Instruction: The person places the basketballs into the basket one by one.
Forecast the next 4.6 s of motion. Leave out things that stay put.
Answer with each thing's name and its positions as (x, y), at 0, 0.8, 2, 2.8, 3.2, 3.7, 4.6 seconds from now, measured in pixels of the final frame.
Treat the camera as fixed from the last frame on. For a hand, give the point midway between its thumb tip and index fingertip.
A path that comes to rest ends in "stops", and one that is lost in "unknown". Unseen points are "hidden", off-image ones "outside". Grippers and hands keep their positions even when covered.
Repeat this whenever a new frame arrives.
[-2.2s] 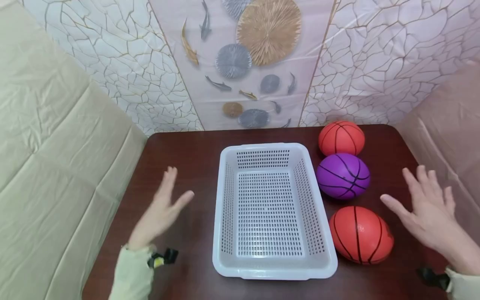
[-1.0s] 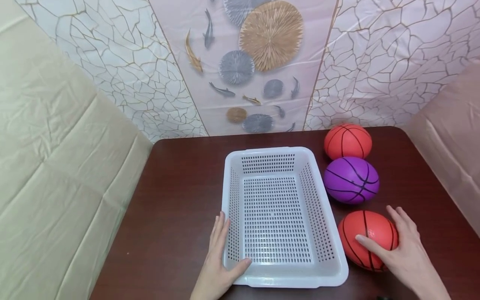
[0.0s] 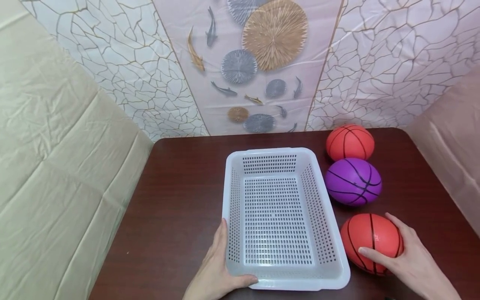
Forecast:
red mini basketball: (372, 243) (376, 242) (395, 225) (387, 225) (379, 225) (372, 224) (348, 223)
right hand: (380, 227) (387, 225) (408, 220) (399, 222) (390, 223) (382, 222) (357, 220)

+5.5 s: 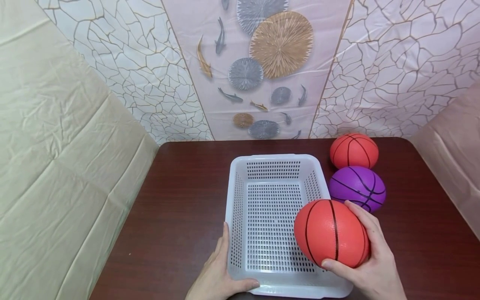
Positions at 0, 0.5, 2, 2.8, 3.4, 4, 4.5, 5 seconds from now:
red mini basketball: (331, 235) (329, 237) (315, 241) (312, 242) (308, 243) (303, 241) stops
right hand: (339, 232) (335, 234) (316, 237) (312, 239) (309, 239) (301, 238) (299, 238) (297, 238)

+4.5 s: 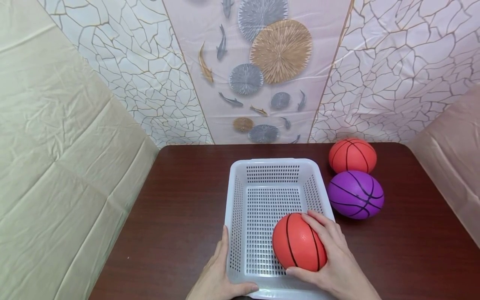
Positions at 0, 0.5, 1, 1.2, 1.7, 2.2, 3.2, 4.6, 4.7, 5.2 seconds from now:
red mini basketball: (301, 244) (299, 245) (299, 245) (297, 252) (297, 244) (300, 258) stops
right hand: (298, 242) (296, 241) (294, 241) (297, 237) (301, 235) (331, 224) (381, 199) (367, 189) stops

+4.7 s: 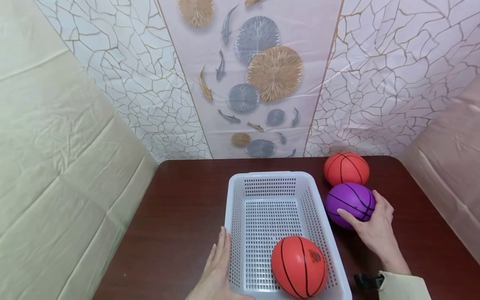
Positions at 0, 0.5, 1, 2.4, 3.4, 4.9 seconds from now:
purple mini basketball: (351, 206) (348, 205) (350, 205) (357, 195) (350, 192) (337, 197)
right hand: (362, 200) (359, 200) (362, 199) (371, 191) (365, 188) (349, 194)

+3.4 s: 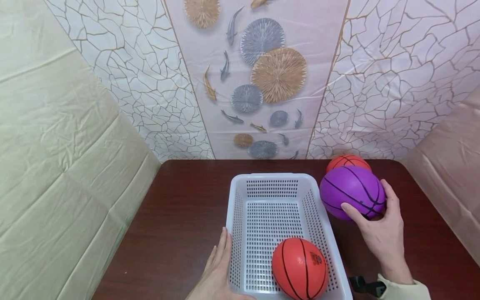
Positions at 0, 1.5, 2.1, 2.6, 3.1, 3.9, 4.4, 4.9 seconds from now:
purple mini basketball: (353, 194) (339, 199) (333, 200) (328, 202) (326, 204) (321, 207) (263, 223) (263, 223)
right hand: (367, 191) (352, 197) (346, 199) (342, 201) (339, 203) (333, 206) (341, 201) (347, 198)

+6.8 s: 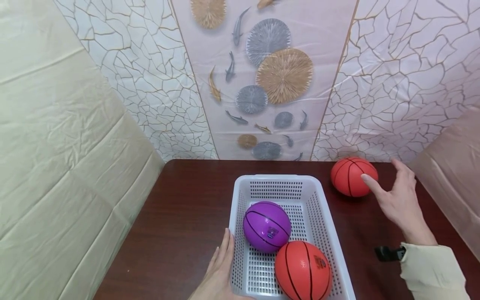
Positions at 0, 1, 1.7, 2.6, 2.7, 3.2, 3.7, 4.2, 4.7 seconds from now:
right hand: (383, 167) (362, 167) (363, 170) (360, 171) (360, 172) (363, 173) (366, 170) (368, 167) (367, 164)

